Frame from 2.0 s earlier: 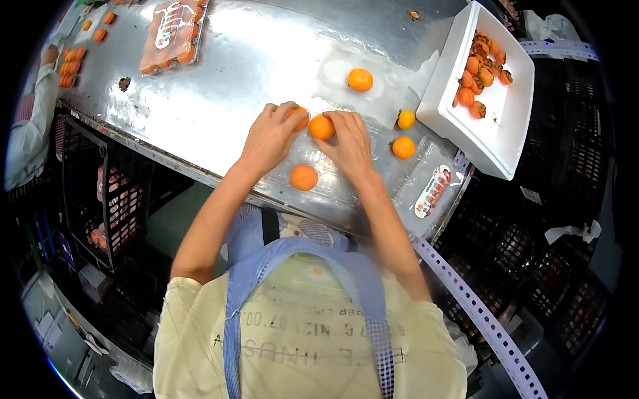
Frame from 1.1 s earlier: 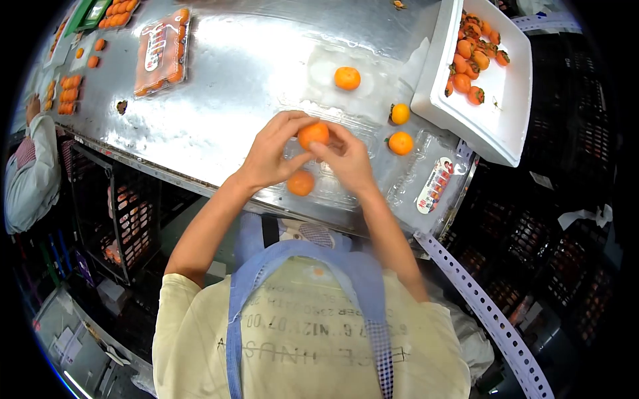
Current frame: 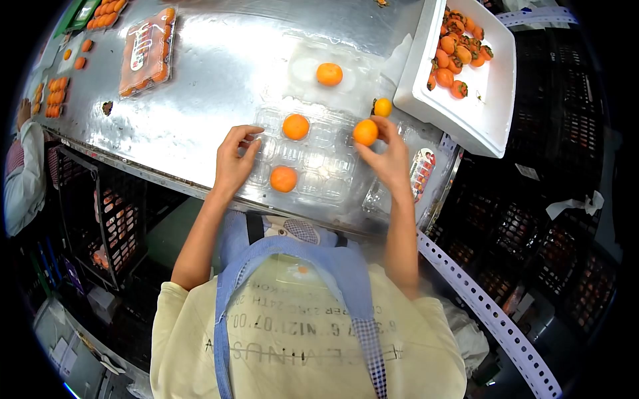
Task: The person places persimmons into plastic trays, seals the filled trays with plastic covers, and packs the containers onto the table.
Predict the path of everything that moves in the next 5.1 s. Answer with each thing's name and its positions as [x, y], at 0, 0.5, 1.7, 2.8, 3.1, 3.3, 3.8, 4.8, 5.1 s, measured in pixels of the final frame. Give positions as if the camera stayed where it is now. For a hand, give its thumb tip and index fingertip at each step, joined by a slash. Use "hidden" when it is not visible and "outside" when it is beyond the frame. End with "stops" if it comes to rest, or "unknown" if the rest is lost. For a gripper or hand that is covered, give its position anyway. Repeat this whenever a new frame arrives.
orange persimmon: [284, 179] [284, 179] [285, 173] [307, 169] [313, 170] [315, 171] [319, 173] [509, 66] hidden
orange persimmon: [365, 132] [321, 133] stops
small yellow persimmon: [382, 107] [382, 107] [353, 140] stops
left hand: [259, 142]/[260, 130] [264, 153]/[266, 139] [287, 187]/[282, 160] [308, 184]/[304, 150] [310, 190]/[308, 152] [310, 192]/[308, 156] [314, 191]/[312, 158] [290, 173]/[286, 146] [247, 177]/[247, 165]
right hand: [359, 144]/[372, 122] [323, 145]/[328, 120] [342, 152]/[360, 130] [316, 187]/[319, 156] [324, 183]/[323, 157] [328, 178]/[325, 156] [323, 175]/[325, 159] [473, 85]/[475, 74] [347, 137]/[344, 123]

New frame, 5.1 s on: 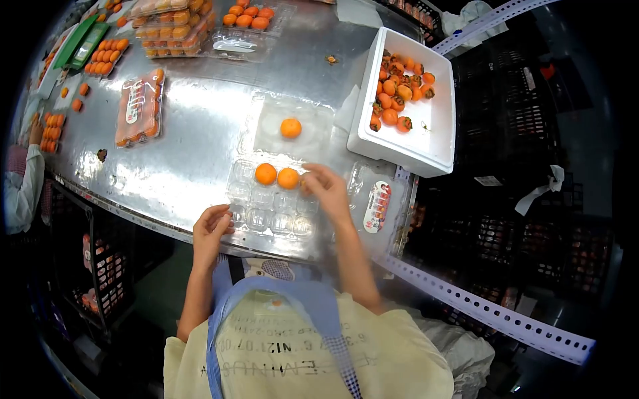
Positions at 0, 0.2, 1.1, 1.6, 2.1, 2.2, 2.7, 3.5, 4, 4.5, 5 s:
clear clamshell box of persimmons: hidden hidden [75, 270] [95, 259] [83, 256] [80, 252] [61, 272] [143, 167] [174, 162] [170, 159] [154, 164]
left hand: [228, 217]/[228, 208] [225, 220]/[225, 213] [114, 265]/[105, 263] [99, 264]/[107, 277] [86, 262]/[95, 264] [83, 258]/[89, 257] [59, 283]/[63, 275] [124, 181]/[130, 162] [169, 170]/[157, 157] [151, 190]/[148, 181] [145, 182]/[137, 156]
right hand: [307, 178]/[303, 167] [309, 179]/[305, 170] [277, 177]/[276, 168] [145, 189]/[149, 182] [105, 191]/[108, 186] [102, 190]/[105, 185] [138, 193]/[140, 186] [245, 154]/[247, 142] [184, 181]/[190, 156] [160, 189]/[169, 158] [165, 140]/[175, 117]

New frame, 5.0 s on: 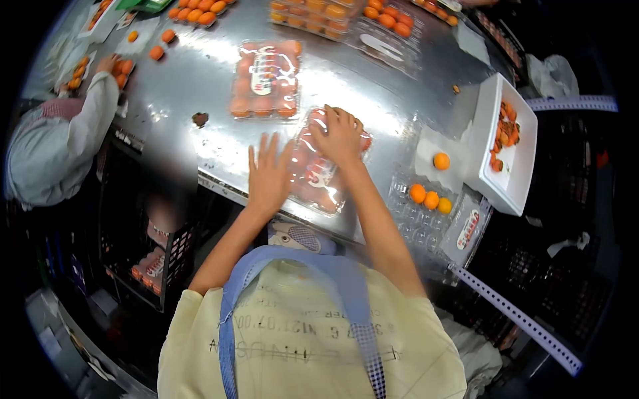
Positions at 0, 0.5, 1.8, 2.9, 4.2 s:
clear clamshell box of persimmons: [326, 163] [316, 164] [326, 174] [336, 181] [336, 179]
left hand: [290, 172]/[289, 142] [302, 176]/[297, 143] [295, 161]/[300, 158] stops
right hand: [313, 128]/[328, 107] [312, 134]/[324, 111] [294, 150]/[301, 133] [299, 158]/[301, 146] [293, 155]/[308, 131]

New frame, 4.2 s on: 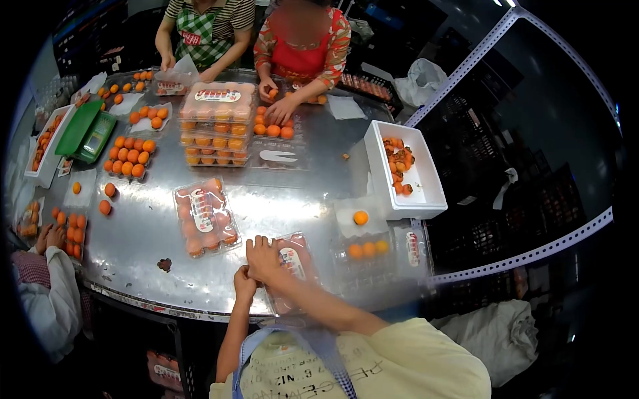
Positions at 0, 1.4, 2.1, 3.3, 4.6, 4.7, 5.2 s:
clear clamshell box of persimmons: [290, 271] [288, 272] [268, 265] [269, 260] [276, 273] [278, 272] [273, 280]
left hand: [256, 271]/[256, 267] [254, 276]/[253, 272] [268, 292]/[266, 293] [273, 291]/[264, 290] [271, 304]/[269, 308] [255, 281]/[255, 283] [251, 240]/[252, 231]
right hand: [250, 269]/[253, 247] [249, 272]/[241, 253] [284, 303]/[279, 270] [280, 291]/[284, 266] [313, 200]/[311, 197] [308, 197]/[308, 195] [274, 211]/[276, 198]

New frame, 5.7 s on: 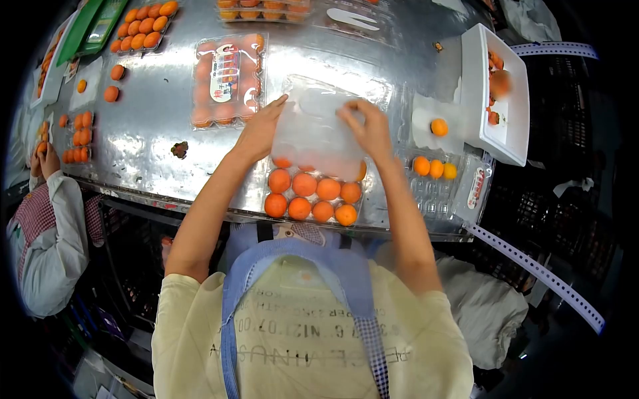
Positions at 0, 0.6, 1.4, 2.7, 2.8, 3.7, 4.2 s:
translucent white foam sheet: [319, 135] [323, 108] stops
yellow-orange persimmon: [356, 171] [356, 171] [359, 168] [336, 112] stops
red-orange persimmon: [283, 160] [283, 160] [283, 160] [290, 173] [290, 174] [322, 205] [440, 147]
left hand: [286, 126]/[293, 106] [296, 124]/[302, 109] [300, 123]/[303, 106] [287, 167]/[282, 144] [287, 166]/[281, 144] [308, 156]/[317, 179] [288, 163]/[293, 169]
right hand: [340, 113]/[346, 110] [338, 88]/[344, 78] [354, 176]/[366, 157] [350, 202]/[358, 186] [350, 203]/[358, 186] [314, 200]/[320, 160] [432, 139]/[427, 131]

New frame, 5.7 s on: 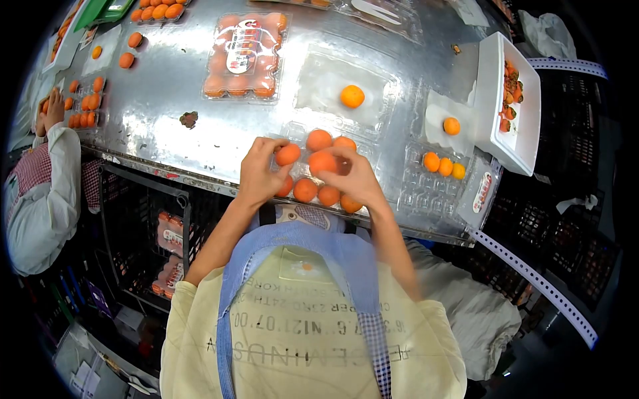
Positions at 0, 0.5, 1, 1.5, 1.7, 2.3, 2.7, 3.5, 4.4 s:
red-orange persimmon: [288, 155] [289, 150] [287, 162] [290, 159] [291, 162] [305, 178] [379, 167] hidden hidden
red-orange persimmon: [323, 164] [334, 163] [333, 165] [329, 155] [328, 156] [331, 173] [382, 144] hidden hidden
red-orange persimmon: [319, 141] [319, 141] [319, 141] [319, 141] [319, 141] [319, 141] [319, 141] [319, 140] [321, 162]
left hand: [289, 164]/[286, 142] [267, 140]/[296, 136] [267, 146]/[305, 152] [275, 145]/[306, 158] [274, 142]/[307, 168] [281, 143]/[303, 188] [260, 134]/[283, 168] [279, 156]/[281, 162] [284, 193]/[281, 163]
right hand: [324, 174]/[326, 153] [351, 149]/[324, 153] [348, 151]/[321, 152] [340, 158]/[327, 140] [339, 159]/[325, 145] [315, 185]/[310, 159] [401, 142]/[383, 136] [326, 153]/[329, 130] [329, 162]/[317, 150]

